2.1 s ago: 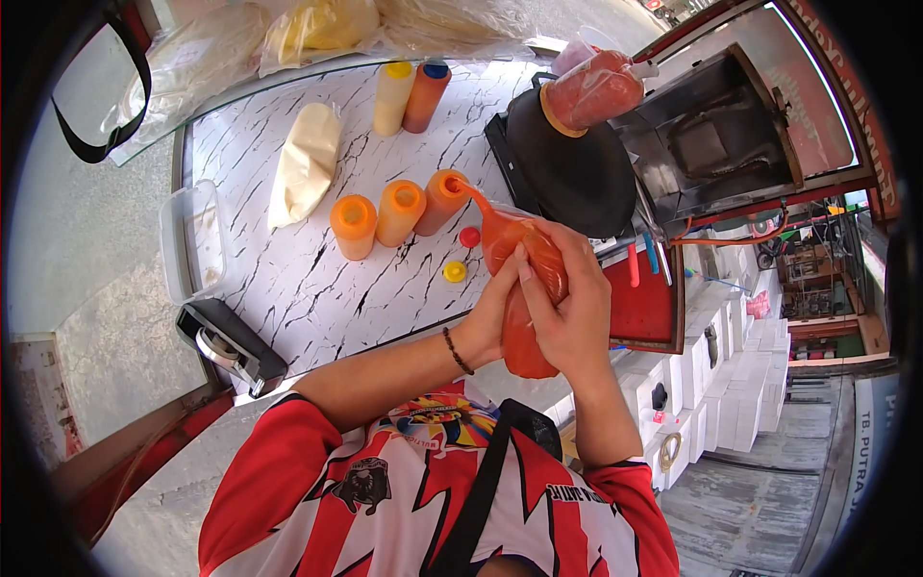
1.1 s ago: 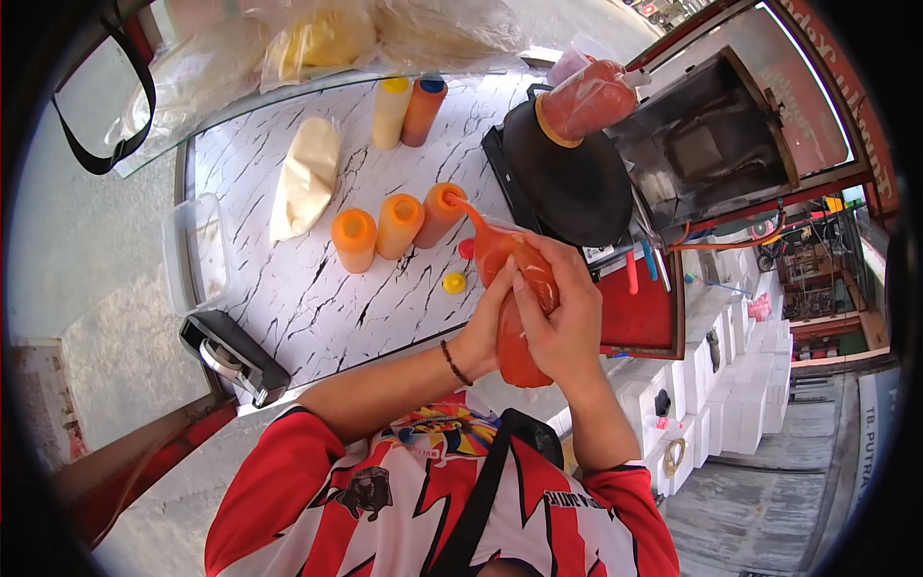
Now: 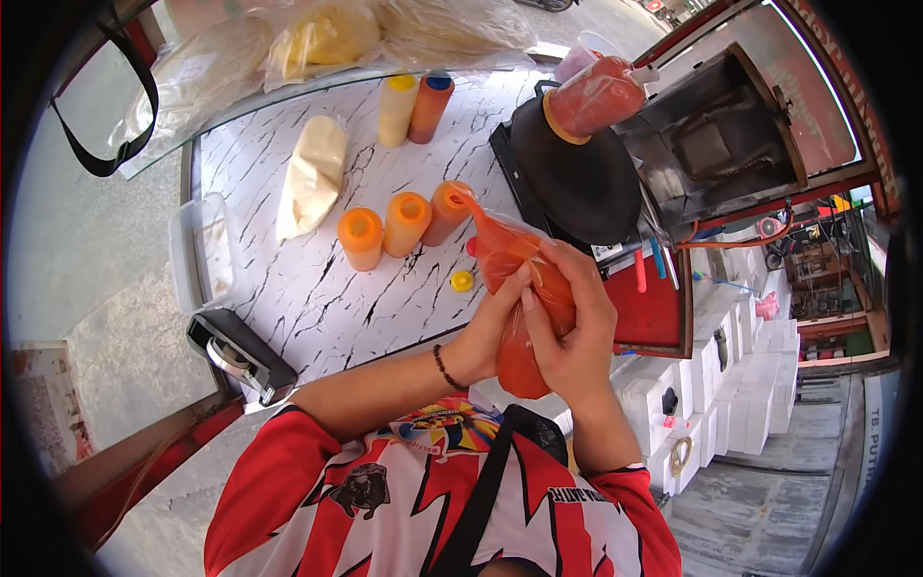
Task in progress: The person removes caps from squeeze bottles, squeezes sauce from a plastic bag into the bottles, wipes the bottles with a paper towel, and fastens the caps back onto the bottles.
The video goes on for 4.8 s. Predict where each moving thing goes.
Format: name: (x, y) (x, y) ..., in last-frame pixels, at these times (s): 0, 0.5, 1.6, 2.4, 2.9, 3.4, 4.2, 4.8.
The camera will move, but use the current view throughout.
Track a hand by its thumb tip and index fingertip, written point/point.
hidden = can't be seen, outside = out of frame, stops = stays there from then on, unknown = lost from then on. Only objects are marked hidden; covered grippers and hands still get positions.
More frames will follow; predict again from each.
plastic bag of red sauce: (522, 299) (482, 294) (472, 303) (466, 304) (467, 299) stops
left hand: (514, 261)/(551, 263) (469, 263)/(511, 257) (451, 257)/(498, 247) (437, 256)/(487, 246) (435, 254)/(485, 244) (426, 254)/(478, 242) stops
right hand: (530, 296)/(547, 245) (471, 305)/(487, 237) (452, 323)/(468, 236) (439, 316)/(460, 236) (449, 304)/(468, 235) (443, 296)/(462, 233) (459, 282)/(467, 237) (457, 276)/(469, 238)

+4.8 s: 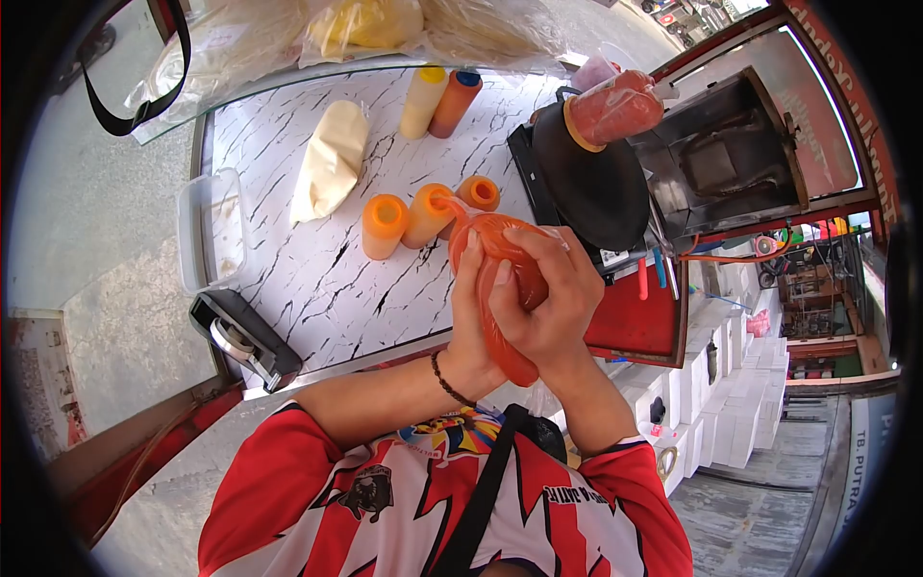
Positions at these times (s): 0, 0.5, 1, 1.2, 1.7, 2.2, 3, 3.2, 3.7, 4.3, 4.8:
left hand: (466, 238)/(513, 233) (467, 235)/(515, 230) (465, 236)/(516, 228) (465, 233)/(518, 227) (467, 235)/(523, 229) (471, 236)/(525, 233) (468, 240)/(512, 241) (469, 244)/(516, 244) (470, 247)/(510, 247) stops
right hand: (497, 267)/(515, 231) (510, 260)/(513, 229) (514, 259)/(512, 230) (508, 258)/(513, 231) (510, 260)/(517, 237) (510, 255)/(515, 241) (512, 261)/(512, 248) (505, 264)/(511, 253) (498, 266)/(512, 259) stops

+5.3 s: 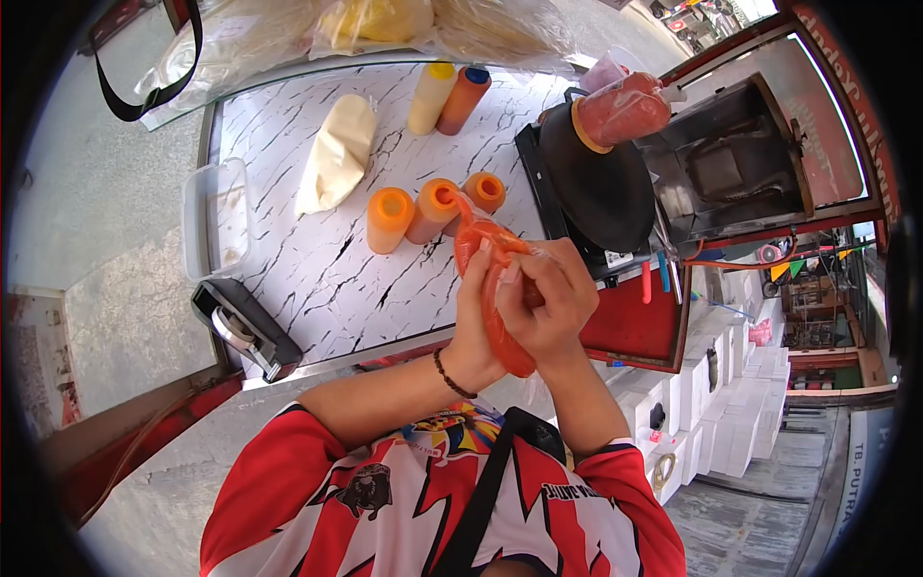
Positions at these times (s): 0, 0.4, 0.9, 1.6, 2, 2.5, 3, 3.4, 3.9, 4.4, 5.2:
plastic bag of red sauce: (493, 276) (496, 278) (454, 282) (442, 277) (446, 265) (434, 254) (425, 244) (415, 236) (408, 230) (402, 230) (399, 231)
left hand: (482, 247)/(522, 250) (487, 248)/(528, 248) (438, 256)/(483, 248) (412, 257)/(463, 238) (419, 234)/(473, 220) (418, 217)/(466, 211) (414, 213)/(463, 212) (419, 208)/(464, 210) (424, 209)/(464, 213) (426, 208)/(458, 215) (430, 208)/(455, 220)
right hand: (504, 268)/(516, 259) (514, 272)/(524, 260) (468, 279)/(473, 267) (457, 221)/(464, 218) (432, 297)/(443, 231) (432, 292)/(437, 227) (434, 270)/(433, 231) (438, 259)/(437, 232) (439, 254)/(439, 236) (437, 248)/(436, 236) (440, 237)/(438, 230)

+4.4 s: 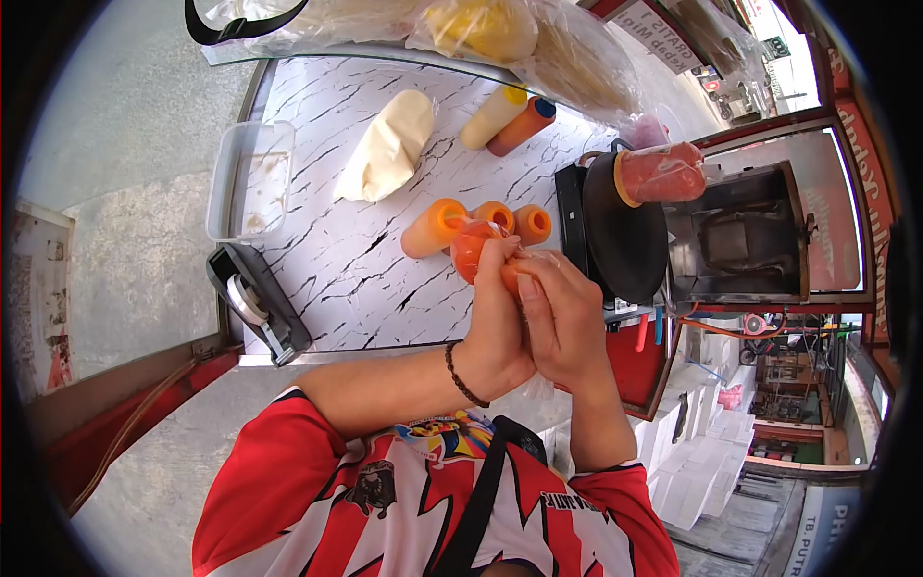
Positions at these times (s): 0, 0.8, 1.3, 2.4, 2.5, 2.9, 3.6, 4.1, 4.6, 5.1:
plastic bag of red sauce: (483, 252) (477, 251) (477, 252) (470, 250) (470, 250) (472, 255) (488, 263) (499, 281) stops
left hand: (508, 237)/(535, 250) (509, 237)/(530, 254) (510, 240)/(529, 258) (501, 244)/(520, 256) (502, 245)/(522, 257) (485, 229)/(523, 239) (466, 229)/(521, 244) (487, 236)/(517, 260) (490, 232)/(527, 257) (483, 235)/(526, 257)
right hand: (519, 279)/(517, 267) (523, 270)/(517, 261) (521, 268)/(514, 265) (508, 271)/(502, 265) (507, 272)/(502, 266) (513, 260)/(504, 259) (505, 291)/(505, 276) (498, 233)/(494, 221) (507, 237)/(498, 224) (501, 245)/(495, 233)

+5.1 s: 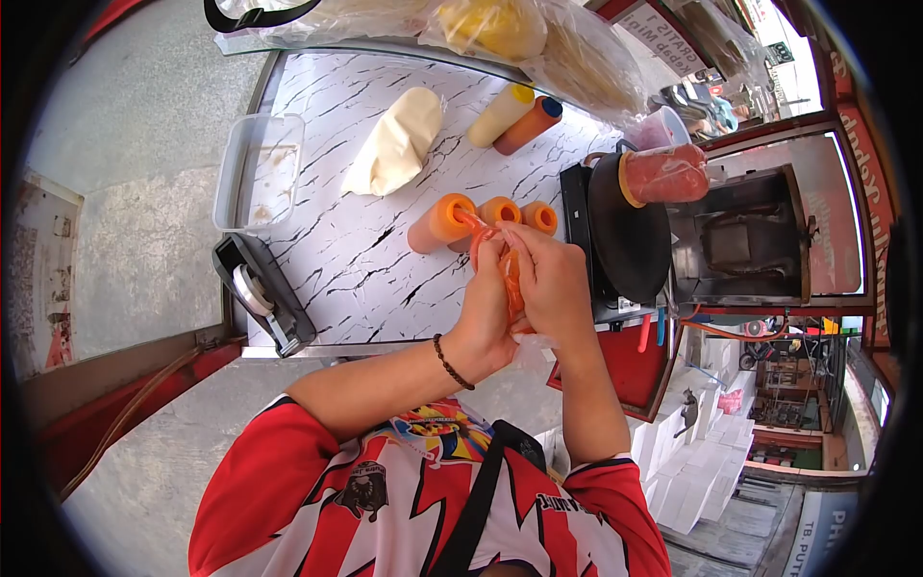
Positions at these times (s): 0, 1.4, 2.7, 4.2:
plastic bag of red sauce: (506, 270) (508, 271) (495, 253) (525, 263)
left hand: (492, 228)/(535, 250) (493, 236)/(532, 252) (524, 262)/(519, 253) (559, 272)/(556, 267)
right hand: (511, 236)/(504, 225) (516, 243)/(506, 226) (497, 252)/(506, 224) (535, 258)/(541, 239)

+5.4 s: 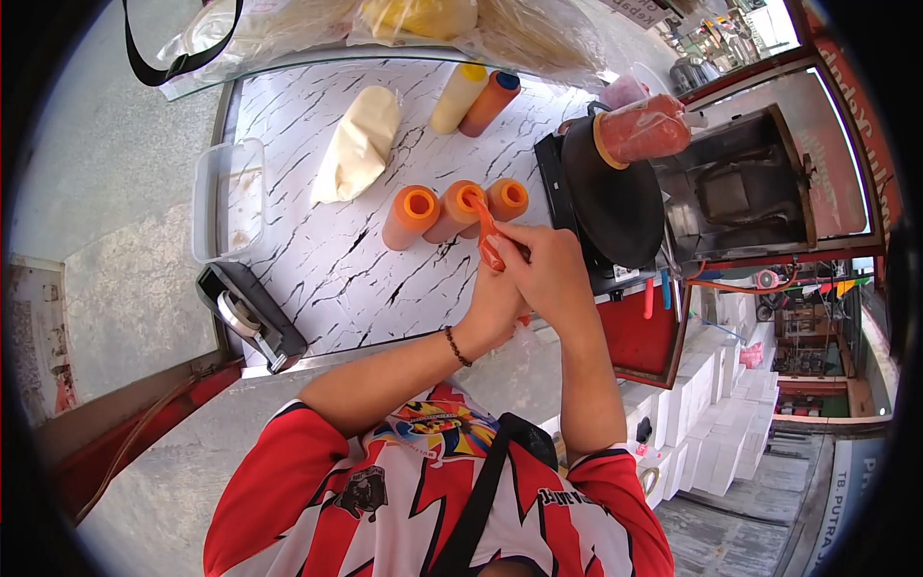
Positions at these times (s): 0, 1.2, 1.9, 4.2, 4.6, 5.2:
plastic bag of red sauce: (492, 247) (520, 223) (498, 228) hidden (478, 248) (480, 254)
left hand: (532, 253)/(533, 253) (554, 238)/(552, 229) (529, 236)/(526, 227) unknown
right hand: (498, 241)/(502, 222) (531, 219)/(535, 195) (502, 225)/(505, 200) unknown

